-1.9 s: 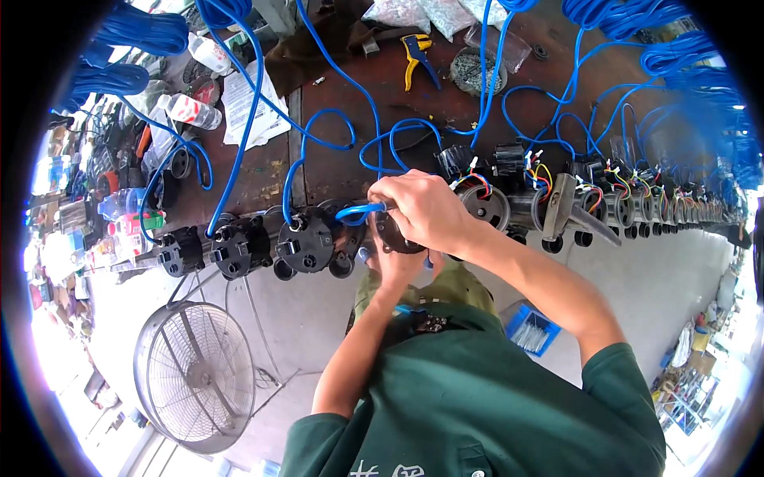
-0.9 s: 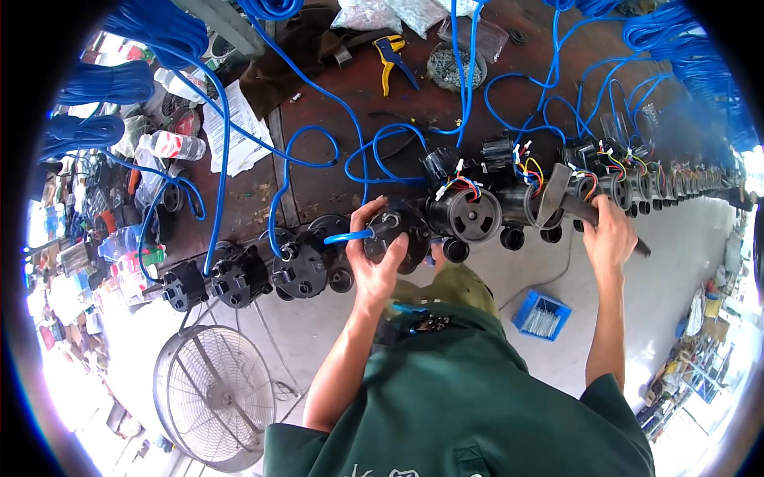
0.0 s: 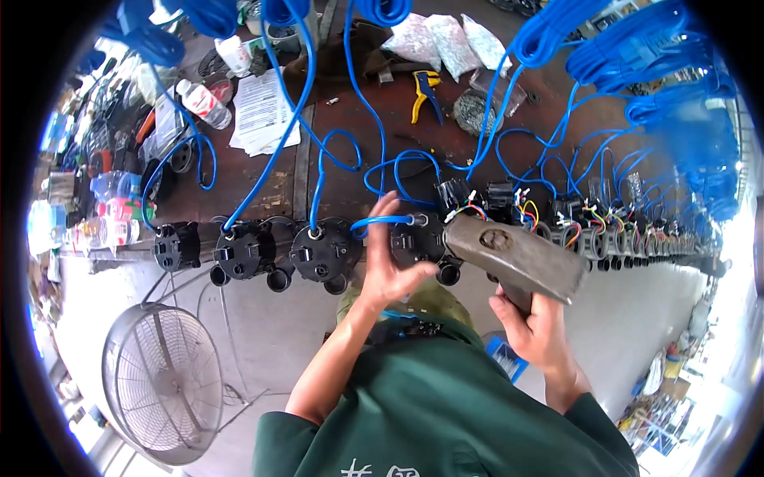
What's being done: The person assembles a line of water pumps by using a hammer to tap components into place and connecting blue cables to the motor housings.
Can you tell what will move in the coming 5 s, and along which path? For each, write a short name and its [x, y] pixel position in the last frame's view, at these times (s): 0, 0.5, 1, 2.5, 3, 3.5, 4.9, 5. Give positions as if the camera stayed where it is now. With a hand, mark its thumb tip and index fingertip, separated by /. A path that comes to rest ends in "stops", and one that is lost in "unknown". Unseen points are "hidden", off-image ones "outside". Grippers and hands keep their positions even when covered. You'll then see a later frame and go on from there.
steel hammer with dark handle: [514, 265] [535, 249] [465, 252] [514, 291] [455, 317] [441, 333] [528, 316] [551, 301]
black-capped pump with blue cable: [418, 241] [415, 243] [413, 244] [406, 244] [397, 249] [398, 246] [369, 250] [360, 247]
left hand: [437, 261]/[397, 201] [441, 263]/[412, 210] [441, 263]/[417, 213] [421, 275]/[412, 264] [413, 276]/[404, 257] [411, 274]/[409, 258] [401, 277]/[392, 270] [396, 285]/[387, 287]
right hand: [489, 297]/[495, 272] [510, 286]/[513, 280] [453, 278]/[469, 271] [490, 306]/[495, 299] [461, 326]/[477, 313] [463, 329]/[472, 315] [522, 327]/[532, 322] [545, 313]/[555, 311]

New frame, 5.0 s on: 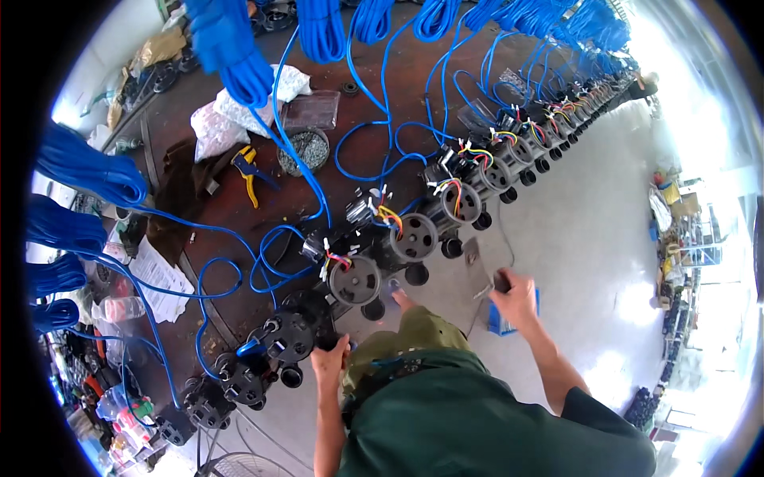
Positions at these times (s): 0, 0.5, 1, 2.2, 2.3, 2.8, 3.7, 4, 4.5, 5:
steel hammer with dark handle: [483, 272] [463, 204] [477, 196] stops
black pump cap with blue cable: [315, 248] [300, 251] [317, 245] [361, 241] [352, 241] [357, 272] [353, 267] [352, 262] [355, 271] [350, 278]
left hand: [345, 342]/[340, 347] [324, 241]/[308, 233] [313, 268]/[297, 231] [368, 261]/[334, 255] [371, 258]/[323, 258] [377, 295]/[341, 283] [365, 290]/[333, 276] [361, 283]/[330, 273] [363, 298]/[344, 280] [331, 279]/[317, 259]
right hand: [484, 288]/[496, 278] [481, 213]/[483, 189] [408, 203]/[394, 198] [334, 205]/[335, 215] [326, 204]/[328, 212] [334, 239]/[336, 240] [330, 236]/[333, 234] [330, 229]/[331, 228] [337, 236]/[337, 236] [330, 266]/[331, 257]

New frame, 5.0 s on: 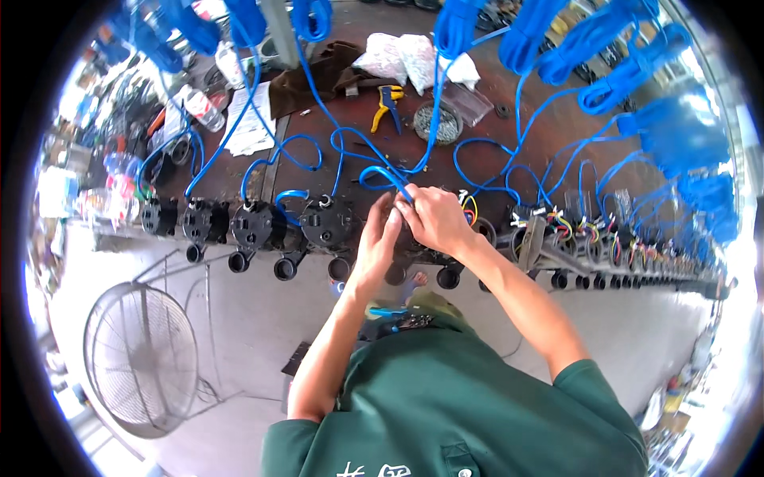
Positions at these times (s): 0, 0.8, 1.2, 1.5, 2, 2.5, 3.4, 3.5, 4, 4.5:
steel hammer with dark handle: [541, 247] [538, 256] [476, 275] [473, 267] [481, 264] [475, 263] [506, 248] [520, 243] [427, 241] [470, 231]
black pump cap with blue cable: [408, 227] [408, 235] [414, 239] [413, 236] [415, 237] [412, 242] [410, 239] [410, 238] [422, 235] [421, 235]
left hand: [396, 213]/[394, 195] [409, 234]/[410, 210] [412, 241]/[407, 214] [414, 238]/[411, 211] [414, 239]/[413, 212] [424, 271]/[404, 209] [419, 266]/[403, 212] [421, 264]/[404, 209] [427, 264]/[414, 210] [428, 259]/[411, 207]
right hand: [403, 204]/[407, 199] [552, 265]/[556, 250] [475, 292]/[477, 300] [468, 285]/[471, 294] [475, 283]/[475, 291] [469, 284]/[471, 287] [496, 271]/[495, 280] [503, 266]/[506, 271] [432, 266]/[447, 246] [470, 254]/[484, 250]

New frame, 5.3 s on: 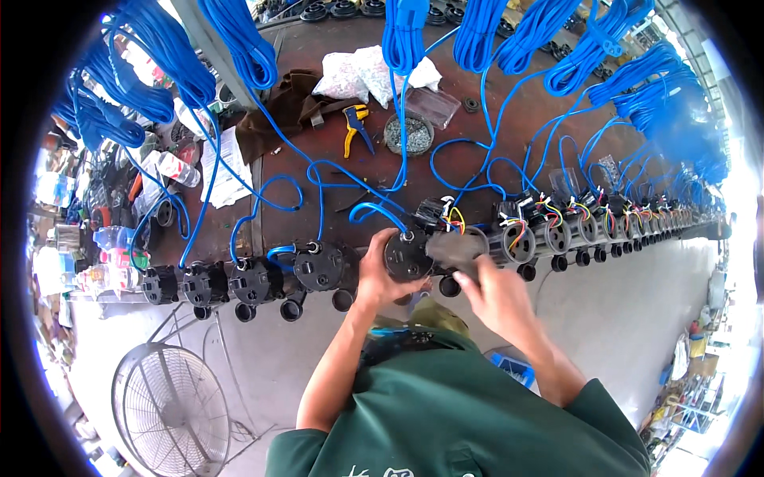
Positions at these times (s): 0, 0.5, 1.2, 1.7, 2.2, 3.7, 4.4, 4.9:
steel hammer with dark handle: [458, 253] [494, 289] [509, 254] [497, 257] [444, 251] [484, 269] [498, 279] [492, 267]
black pump cap with blue cable: [408, 255] [397, 275] [392, 280] [394, 280] [401, 272] stops
left hand: [425, 277]/[394, 230] [418, 297]/[409, 294] [413, 296]/[405, 295] [416, 298]/[408, 286] [418, 292]/[412, 281] [414, 298]/[404, 281] [413, 310]/[399, 293] [412, 304]/[399, 285]
right hand: [460, 278]/[480, 273] [481, 309]/[492, 319] [498, 280]/[502, 293] [488, 282]/[496, 296] [457, 282]/[464, 266] [470, 288]/[476, 306] [490, 300]/[496, 313] [485, 289]/[494, 305]

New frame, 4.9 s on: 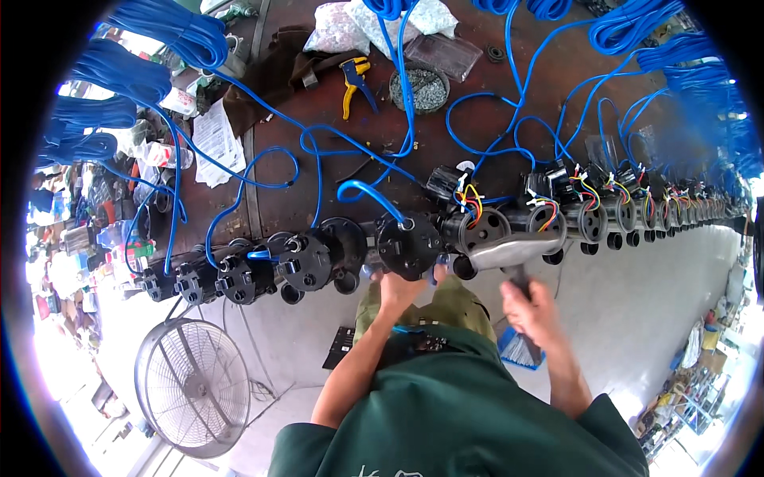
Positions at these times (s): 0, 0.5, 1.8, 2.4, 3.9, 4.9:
steel hammer with dark handle: [513, 258] [514, 279] [457, 346] [470, 335] [495, 315] [500, 256]
black pump cap with blue cable: [409, 244] [408, 246] [414, 244] [409, 250] [413, 230] [399, 222]
left hand: [424, 280]/[412, 257] [421, 288]/[411, 280] [429, 286]/[419, 274] [410, 297]/[394, 277] [429, 269]/[416, 270] [423, 272]/[400, 262]
right hand: [503, 283]/[511, 302] [497, 306]/[509, 315] [471, 338]/[474, 326] [481, 337]/[485, 324] [492, 328]/[491, 308] [494, 299]/[503, 293]

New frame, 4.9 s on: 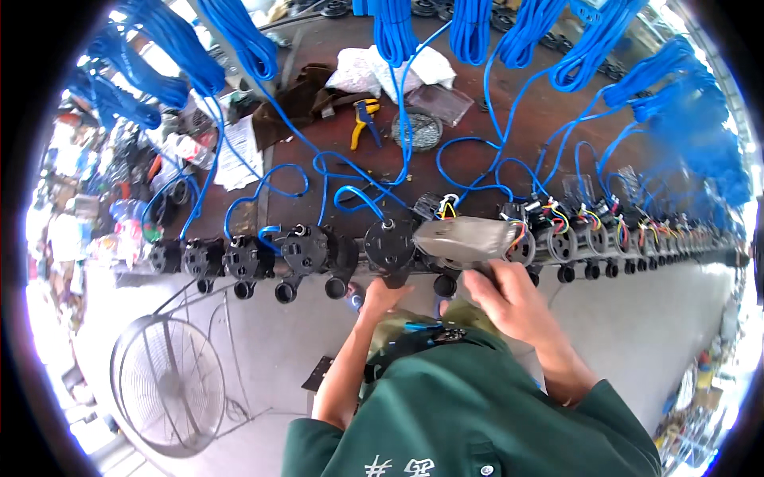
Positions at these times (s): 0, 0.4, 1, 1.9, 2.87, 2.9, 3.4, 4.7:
steel hammer with dark handle: [467, 244] [401, 239] [440, 256] [414, 325] [561, 273] [563, 268] [574, 242] hidden
black pump cap with blue cable: [392, 244] [384, 252] [397, 250] [394, 269] [370, 260] [366, 260] [384, 239] [384, 239]
black pump cap with blue cable: [429, 207] [429, 207] [429, 207] [429, 207] [429, 207] [429, 207] [418, 196] [496, 197]
left hand: [410, 292]/[389, 283] [415, 268]/[358, 223] [412, 275]/[375, 228] [413, 294]/[401, 283] [402, 289]/[395, 294] [402, 289]/[395, 295] [441, 194]/[428, 188] [488, 224]/[473, 222]
right hand: [461, 277]/[471, 281] [412, 273]/[425, 262] [442, 277]/[456, 285] [425, 340]/[439, 322] [552, 285]/[570, 280] [559, 279]/[577, 275] [574, 259]/[588, 235] [498, 166]/[480, 173]

